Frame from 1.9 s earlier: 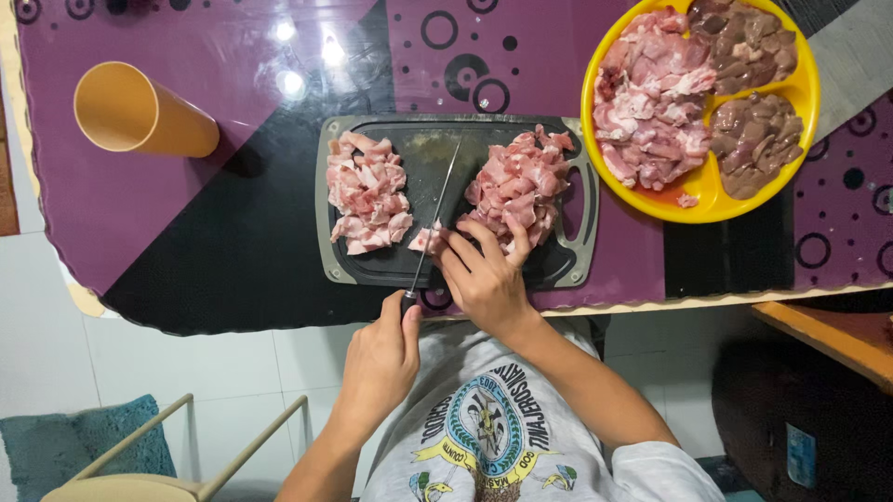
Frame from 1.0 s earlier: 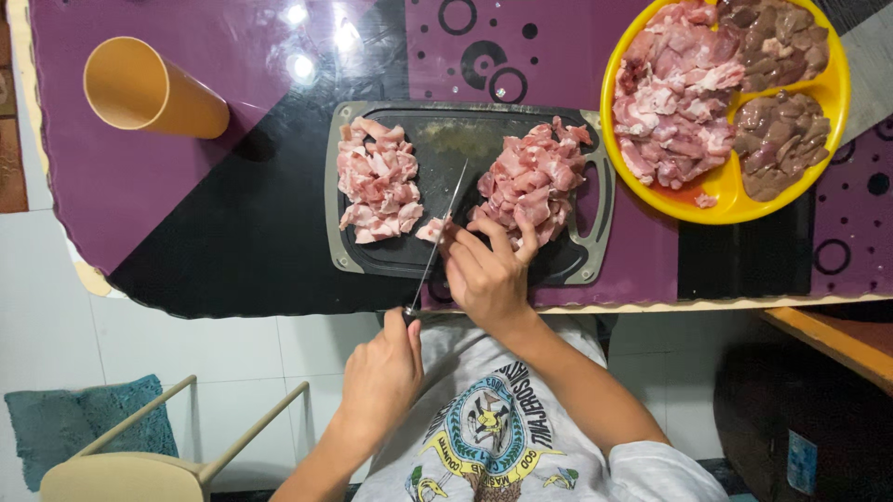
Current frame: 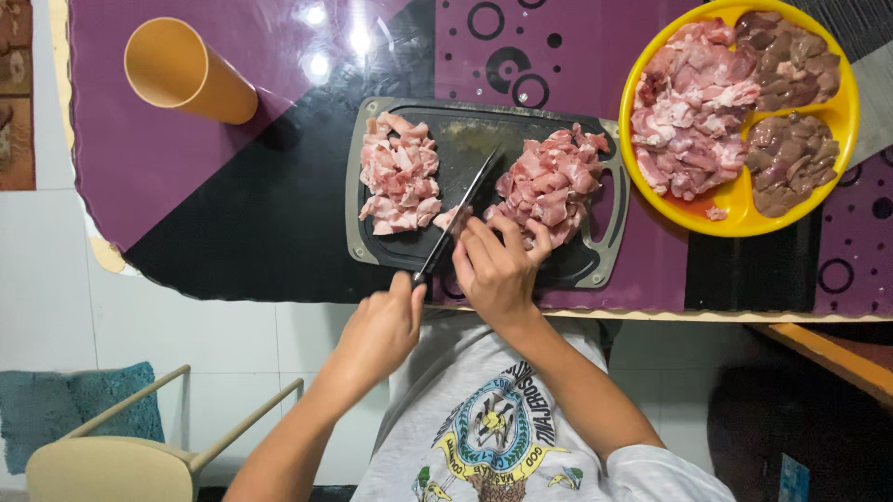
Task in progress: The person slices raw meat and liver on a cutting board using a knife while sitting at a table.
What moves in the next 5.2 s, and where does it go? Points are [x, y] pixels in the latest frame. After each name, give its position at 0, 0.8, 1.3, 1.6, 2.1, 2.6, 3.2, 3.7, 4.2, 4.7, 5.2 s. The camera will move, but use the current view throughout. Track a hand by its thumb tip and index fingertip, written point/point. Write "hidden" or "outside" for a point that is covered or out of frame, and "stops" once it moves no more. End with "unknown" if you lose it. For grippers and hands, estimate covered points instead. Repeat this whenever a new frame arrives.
black-handled kitchen knife: [438, 248] [433, 259] [455, 240] [449, 239] [448, 259] [450, 280] [423, 253] [442, 256] [457, 248] [465, 222] [453, 224]
pale pink fatty meat piece: [451, 219] [453, 204] [478, 183] [466, 188] [476, 220] [502, 244] [522, 258] [515, 260] [559, 251] hidden hidden
left hand: [423, 290]/[405, 295] [421, 298]/[401, 308] [441, 282]/[425, 281] [428, 301]/[410, 280] [418, 316]/[391, 295] [411, 333]/[393, 313] [406, 311]/[382, 297] [428, 310]/[405, 295] [444, 301]/[427, 288] [447, 285]/[439, 272] [439, 287]/[432, 275]
right hand: [461, 243]/[464, 233] [462, 235]/[466, 227] [494, 249]/[499, 250] [486, 270]/[494, 263] [509, 267]/[510, 253] [500, 254]/[510, 236] [519, 276]/[522, 263] [501, 269]/[518, 261] [557, 250]/[572, 251] [728, 104]/[736, 80] [719, 148]/[720, 137]

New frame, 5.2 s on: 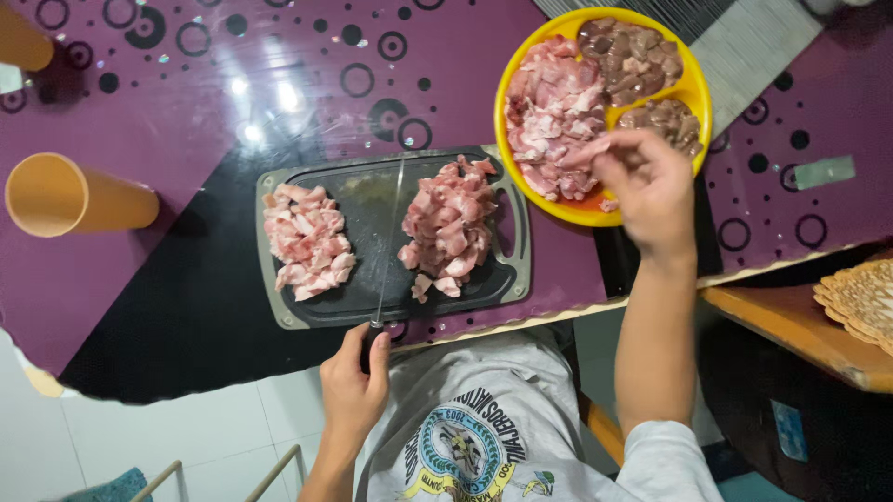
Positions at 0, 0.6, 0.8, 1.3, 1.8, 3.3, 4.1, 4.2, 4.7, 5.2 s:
black-handled kitchen knife: [385, 272] [349, 294] [343, 299] [339, 302] [370, 296] [426, 275] [426, 275] [427, 276] [432, 274] [370, 297]
small dark pink meat piece: [578, 155] [375, 272] [368, 275] [368, 276] [468, 278] hidden hidden hidden hidden hidden
reddish meat strip with fat: hidden hidden hidden hidden hidden hidden hidden hidden [595, 160] [402, 262]
left hand: [384, 336]/[376, 325] [353, 359]/[348, 350] [347, 363]/[344, 355] [345, 364]/[341, 356] [367, 359]/[361, 351] [414, 335]/[410, 321] [416, 334]/[410, 321] [417, 336]/[411, 325] [421, 336]/[416, 323] [370, 352]/[365, 342]
right hand: [599, 156]/[597, 147] [398, 285]/[381, 274] [398, 297]/[382, 282] [383, 284]/[377, 268] [479, 281]/[474, 279] [592, 130]/[583, 104] [592, 143]/[617, 108] [583, 133]/[609, 104] [611, 176]/[608, 158] [420, 263]/[418, 248]

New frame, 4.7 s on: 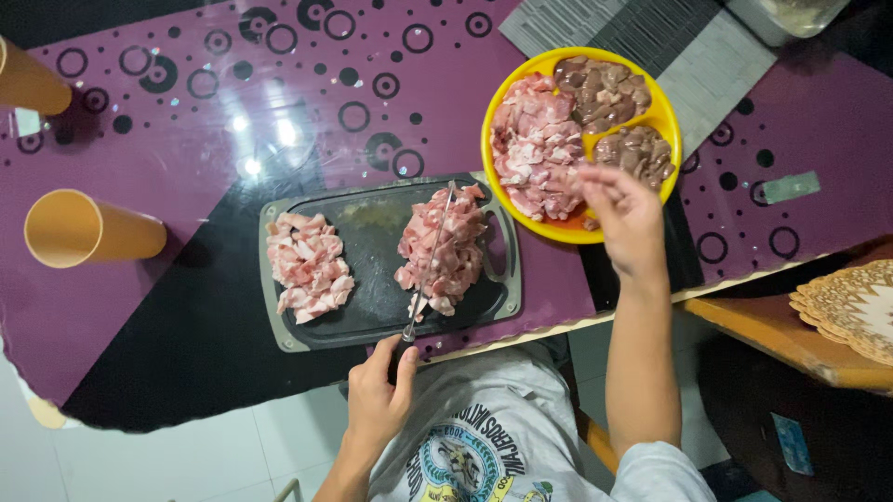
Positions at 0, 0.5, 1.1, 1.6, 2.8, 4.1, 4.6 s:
black-handled kitchen knife: [421, 289] [361, 313] [356, 309] [347, 294] [364, 332] [330, 296] [253, 325]
reddish meat strip with fat: [569, 176] [392, 277] [367, 292] [375, 297] [369, 289] [360, 287] hidden
left hand: [412, 350]/[407, 338] [362, 367]/[358, 358] [355, 371]/[353, 365] [346, 345]/[341, 343] [359, 378]/[344, 390] [323, 341]/[327, 344] [260, 377]/[285, 381]
right hand: [585, 189]/[581, 173] [409, 277]/[406, 262] [386, 313]/[393, 287] [397, 305]/[400, 296] [391, 317]/[384, 295] [375, 318]/[379, 306] [327, 293]/[324, 284]

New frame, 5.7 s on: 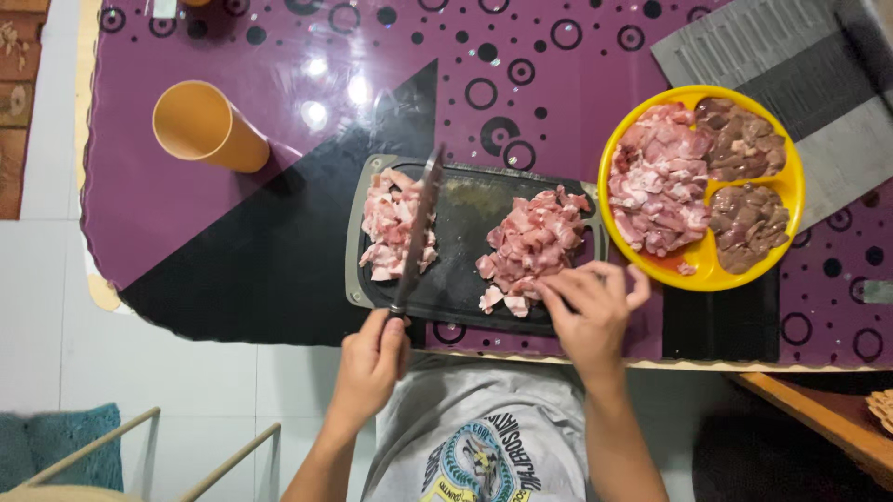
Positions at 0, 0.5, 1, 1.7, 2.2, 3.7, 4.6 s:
black-handled kitchen knife: [410, 272] [484, 252] [494, 179] [455, 202] [451, 228] [402, 272] [457, 266]
small purplish meat piece: hidden hidden hidden [692, 139] [564, 188] [445, 243] [459, 262]
left hand: [398, 320]/[407, 327] [465, 300]/[468, 306] [479, 231]/[484, 237] [462, 269]/[456, 248] [457, 285]/[452, 260] [411, 339]/[405, 310] [438, 326]/[437, 302]
right hand: [538, 285]/[547, 280] [540, 286]/[548, 268] [715, 195]/[732, 179] [702, 140]/[706, 140] [575, 184]/[575, 182] [455, 261]/[447, 245] [471, 295]/[470, 285]

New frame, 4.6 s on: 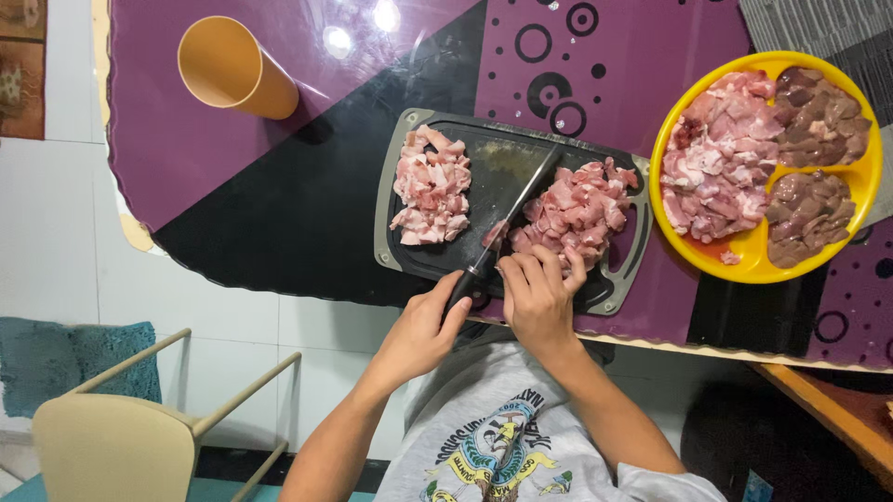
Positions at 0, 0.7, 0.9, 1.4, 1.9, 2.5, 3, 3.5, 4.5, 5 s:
black-handled kitchen knife: [494, 241] [402, 230] [332, 234] [356, 227] [390, 229] [433, 233] [481, 231] [519, 202] [494, 199] [444, 229]
small purplish meat piece: [495, 236] [476, 216] [478, 217] [484, 219] [502, 231] hidden hidden hidden hidden hidden
dark red meat strip: hidden hidden hidden hidden hidden hidden hidden hidden [662, 175] [481, 224]
left hand: [467, 302]/[468, 275] [391, 312]/[392, 277] [341, 314]/[343, 278] [358, 309]/[361, 274] [388, 311]/[389, 277] [427, 306]/[428, 274] [464, 310]/[466, 276] [502, 277]/[504, 244] [486, 270]/[487, 241] [446, 301]/[446, 268]
right hand: [503, 271]/[504, 262] [477, 225]/[487, 179] [409, 239]/[422, 183] [460, 262]/[463, 226] [508, 246]/[516, 229] [603, 240]/[599, 223] [600, 246]/[593, 230] [751, 185]/[751, 155] [692, 183]/[690, 171] [489, 238]/[498, 226]

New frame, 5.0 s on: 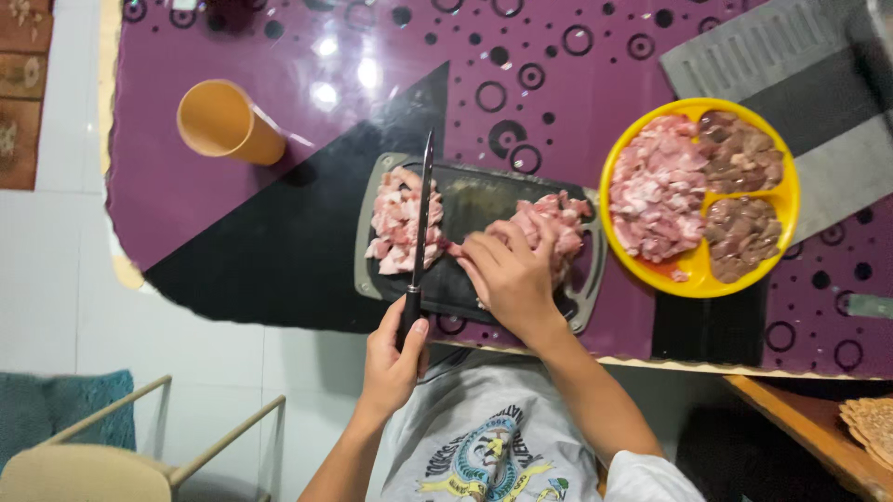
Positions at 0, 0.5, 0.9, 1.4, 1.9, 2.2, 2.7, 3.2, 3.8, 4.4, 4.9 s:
black-handled kitchen knife: [419, 257] [450, 273] [437, 297] [449, 270] [414, 242] [407, 260] [447, 265] [470, 295] [439, 276] [405, 274] [364, 267]
dark red meat strip: [452, 250] [456, 245] [454, 243] [452, 233] [451, 233] [489, 263] [551, 311] hidden hidden hidden hidden
small white and pink meat chunk: [486, 294] [486, 294] [486, 294] [486, 294] [486, 294] [486, 294] [486, 294] [486, 294] [486, 294] [462, 284] [411, 268]
left hand: [424, 323]/[423, 293] [436, 337]/[433, 305] [422, 352]/[419, 323] [435, 328]/[427, 314] [407, 315]/[408, 292] [401, 330]/[405, 311] [432, 336]/[437, 314] [463, 356]/[458, 335] [442, 336]/[445, 317] [409, 341]/[413, 317] [373, 335]/[378, 313]
right hand: [460, 262]/[466, 250] [471, 263]/[475, 255] [467, 256]/[469, 249] [473, 267]/[470, 257] [467, 241]/[476, 225] [454, 247]/[451, 239] [542, 319]/[553, 310] [511, 318]/[531, 290] [513, 314]/[517, 303] [469, 292]/[464, 263] [401, 281]/[410, 265]

